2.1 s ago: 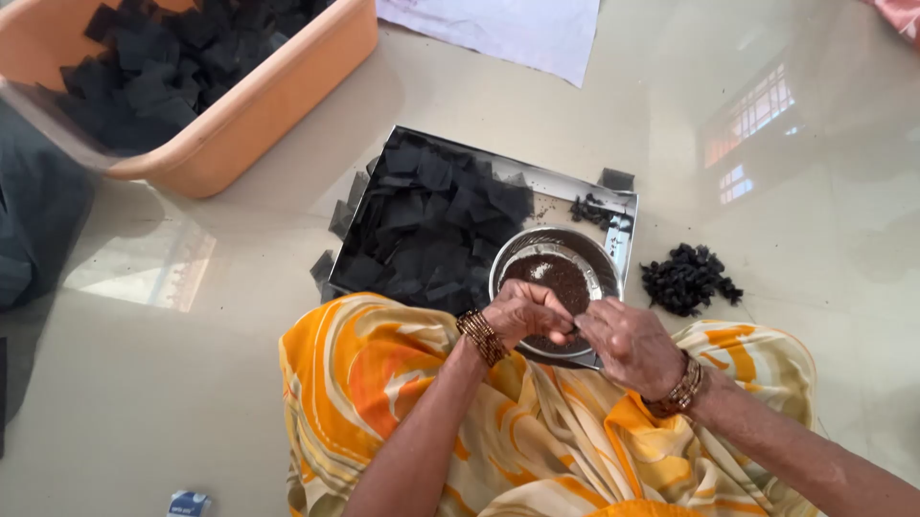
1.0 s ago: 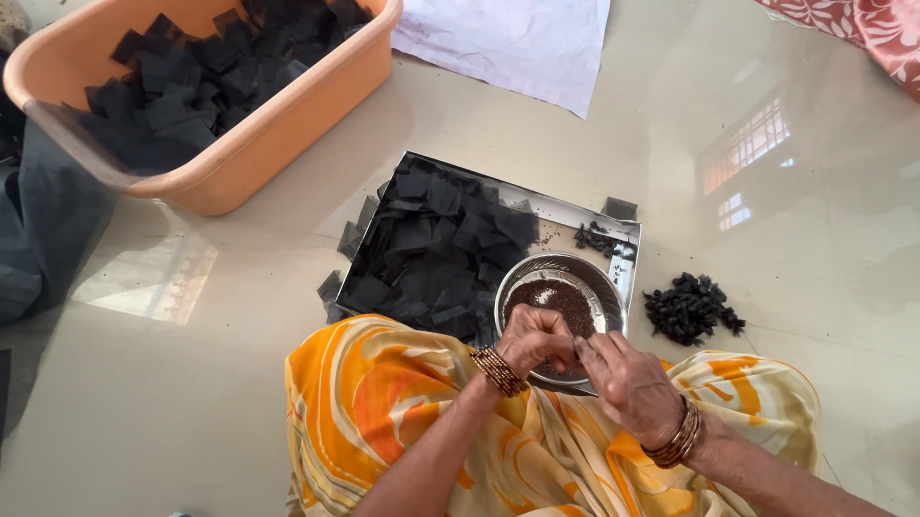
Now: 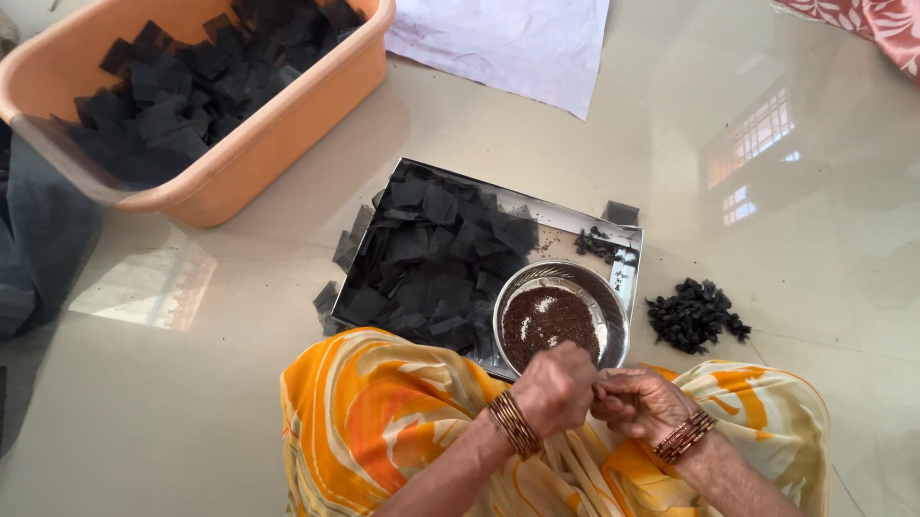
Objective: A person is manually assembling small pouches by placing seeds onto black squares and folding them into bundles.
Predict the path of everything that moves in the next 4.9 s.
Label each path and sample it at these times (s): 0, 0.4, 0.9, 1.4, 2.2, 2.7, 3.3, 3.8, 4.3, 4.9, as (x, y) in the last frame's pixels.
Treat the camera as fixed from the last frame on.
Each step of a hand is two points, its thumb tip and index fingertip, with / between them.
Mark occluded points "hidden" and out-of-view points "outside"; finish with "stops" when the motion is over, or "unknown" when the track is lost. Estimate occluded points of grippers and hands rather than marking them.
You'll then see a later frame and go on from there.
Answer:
black mesh square pouch: (595, 385) (585, 382) (585, 412) (598, 392) (587, 396) (582, 388) (580, 404) (620, 362) hidden hidden
left hand: (582, 381)/(581, 388) (579, 380)/(574, 379) (575, 406)/(577, 405) (577, 394)/(579, 401) (580, 400)/(583, 400) (575, 383)/(574, 383) (574, 405)/(573, 397) (594, 393)/(616, 362) (480, 336)/(481, 327) (488, 311)/(484, 293)
right hand: (609, 379)/(610, 391) (606, 405)/(593, 369) (615, 422)/(593, 399) (601, 397)/(601, 404) (623, 426)/(595, 393) (587, 380)/(594, 392) (583, 399)/(591, 411) (608, 362)/(608, 375) (641, 266)/(646, 265) (639, 253)/(640, 261)

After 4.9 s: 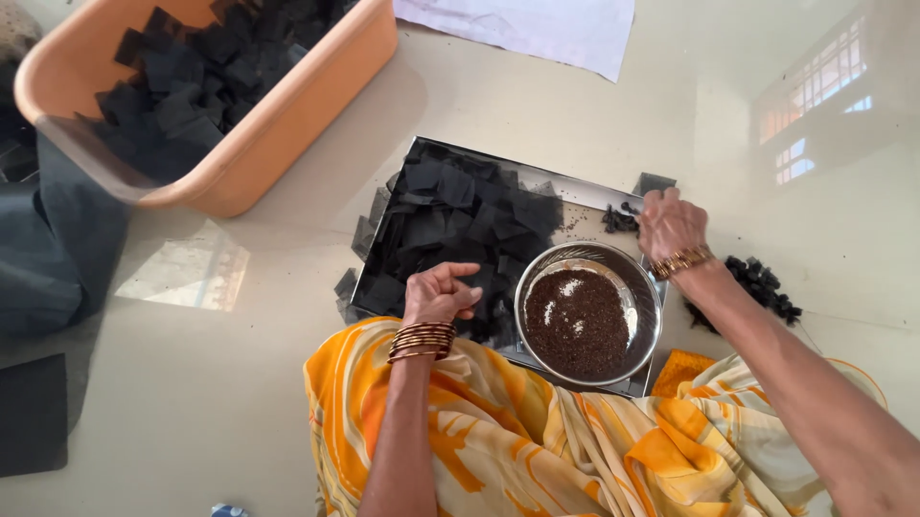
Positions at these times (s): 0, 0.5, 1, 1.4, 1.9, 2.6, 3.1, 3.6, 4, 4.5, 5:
black mesh square pouch: (477, 286) (507, 312) (489, 307) (509, 308) (509, 319) (531, 332) (533, 324) (544, 329) (557, 338) (554, 334) (555, 330)
left hand: (479, 289)/(477, 271) (489, 301)/(496, 285) (463, 288)/(485, 279) (484, 306)/(492, 289) (481, 300)/(486, 308) (511, 329)/(517, 313) (520, 309)/(517, 311) (533, 316)/(535, 316) (556, 336)/(557, 333) (540, 328)/(547, 323) (536, 325)/(542, 323)
right hand: (651, 218)/(652, 227) (529, 316)/(518, 311) (513, 304)/(511, 295) (542, 300)/(544, 286) (539, 323)/(536, 308) (541, 317)/(542, 319) (557, 361)/(560, 336) (586, 341)/(587, 350) (572, 334)/(576, 340) (594, 313)/(602, 320) (576, 368)/(575, 369)

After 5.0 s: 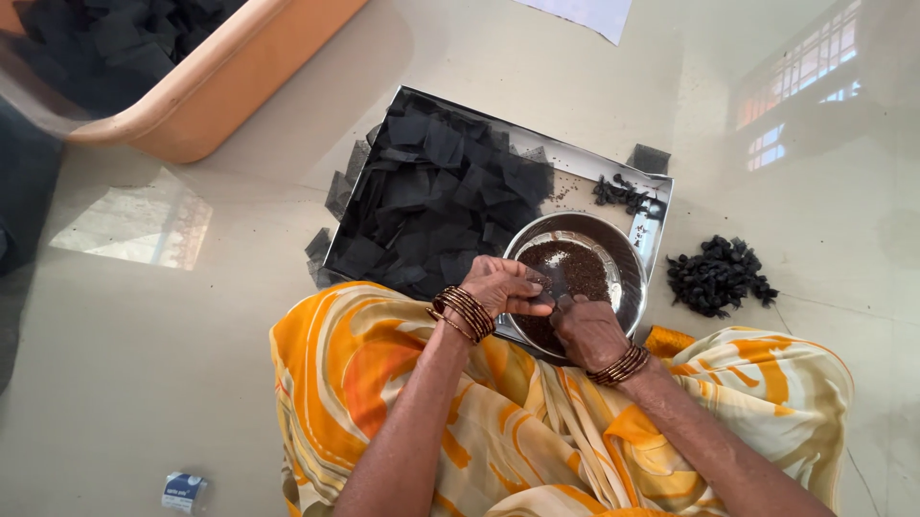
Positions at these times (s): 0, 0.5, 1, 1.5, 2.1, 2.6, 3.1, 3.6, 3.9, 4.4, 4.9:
black mesh square pouch: (555, 289) (548, 298) (555, 296) (561, 303) (567, 300) (575, 296) (556, 294) (551, 293) (555, 293) (564, 299) (564, 300)
left hand: (536, 284)/(542, 281) (539, 293)/(541, 293) (543, 290)/(544, 290) (546, 290)/(546, 291) (553, 288)/(555, 284) (552, 289)/(559, 277) (548, 292)/(551, 285) (548, 292)/(539, 281) (548, 278)/(539, 272) (554, 292)/(550, 290) (556, 294)/(551, 291)
right hand: (566, 328)/(566, 329) (561, 298)/(568, 308) (566, 286)/(569, 283) (577, 295)/(574, 291) (582, 296)/(578, 288) (592, 310)/(578, 290) (563, 296)/(564, 286) (558, 300)/(551, 291) (562, 295)/(554, 290) stops

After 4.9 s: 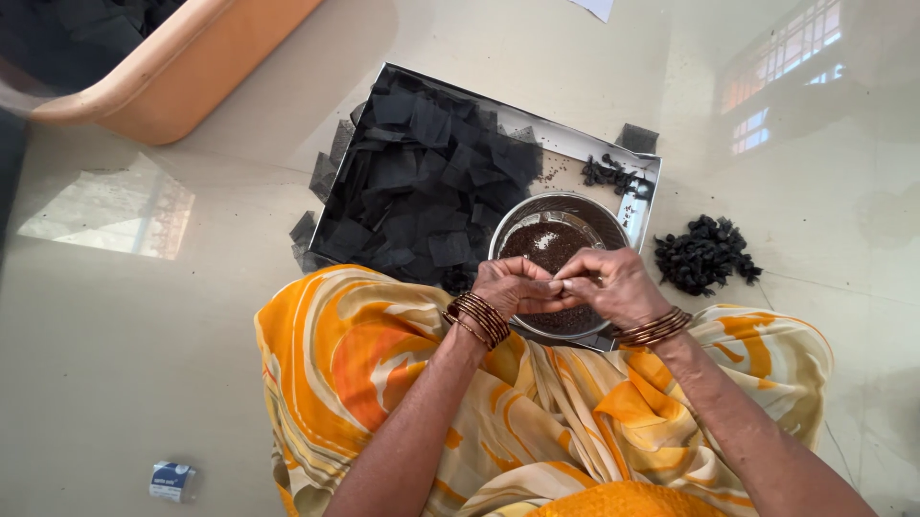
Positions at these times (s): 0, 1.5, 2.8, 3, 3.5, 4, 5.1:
black mesh square pouch: (561, 289) (572, 306) (581, 323) (584, 334) (590, 314) (591, 336) (597, 334)
left hand: (552, 283)/(547, 280) (564, 306)/(561, 298) (571, 325)/(571, 320) (575, 339)/(576, 334) (583, 307)/(583, 315) (581, 345)/(581, 340) (587, 339)/(588, 338)
right hand: (563, 286)/(557, 280) (591, 315)/(573, 292) (613, 346)/(588, 308) (599, 347)/(597, 333) (600, 316)/(596, 329) (614, 371)/(593, 342) (608, 368)/(604, 333)

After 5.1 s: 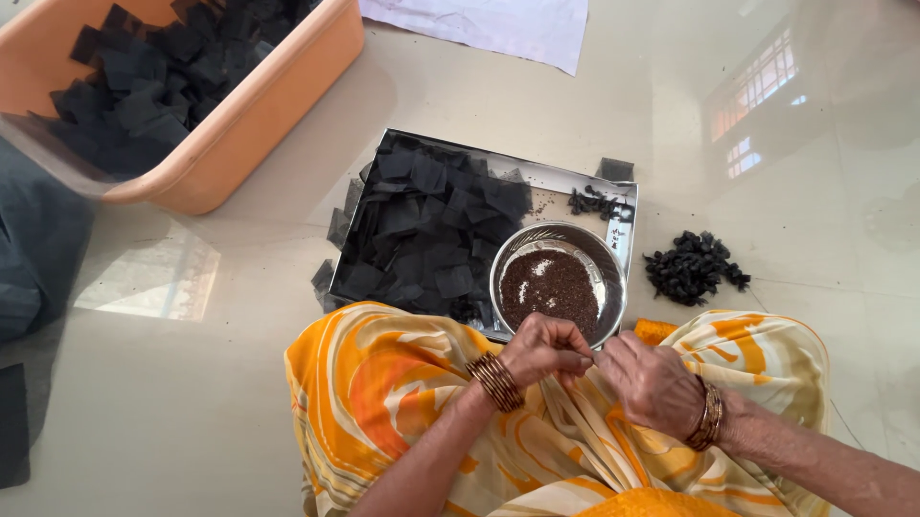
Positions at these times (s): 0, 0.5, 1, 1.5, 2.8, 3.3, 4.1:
black mesh square pouch: (595, 356) (593, 347) (593, 358) (576, 329) hidden hidden hidden
black mesh square pouch: hidden hidden hidden hidden (479, 266) (500, 275) (548, 299)
left hand: (586, 361)/(587, 360) (580, 343)/(583, 346) (584, 360)/(586, 365) (555, 336)/(565, 335) (465, 263)/(460, 258) (481, 266)/(480, 259) (539, 298)/(543, 292)
right hand: (611, 389)/(602, 354) (598, 351)/(594, 356) (627, 386)/(598, 358) (584, 325)/(584, 334) (557, 333)/(545, 316) (565, 317)/(557, 318) (557, 299)/(555, 298)

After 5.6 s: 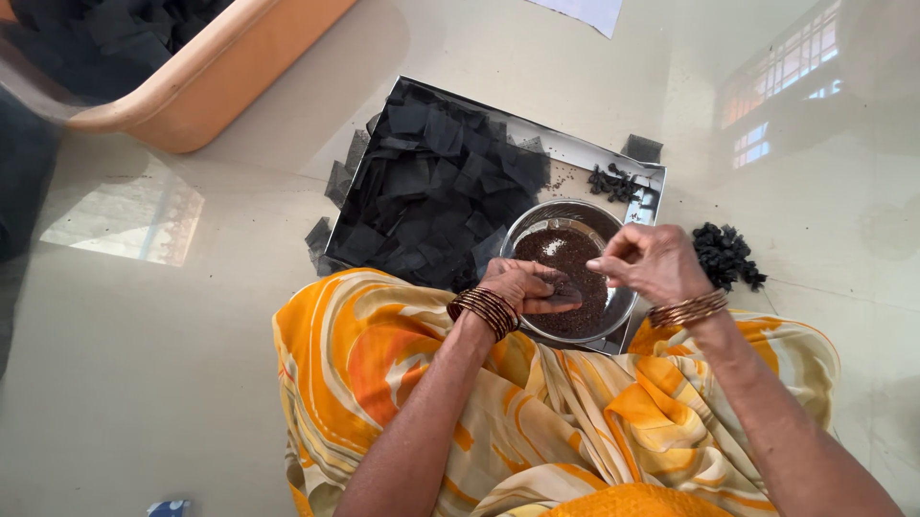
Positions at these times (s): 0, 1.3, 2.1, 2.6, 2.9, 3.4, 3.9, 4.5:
right hand: (595, 257)/(608, 257) (588, 282)/(597, 290) (581, 293)/(575, 297) (592, 292)/(582, 284) (599, 292)/(587, 284) (588, 299)/(578, 282) (597, 284)/(585, 275) (596, 284)/(584, 274)

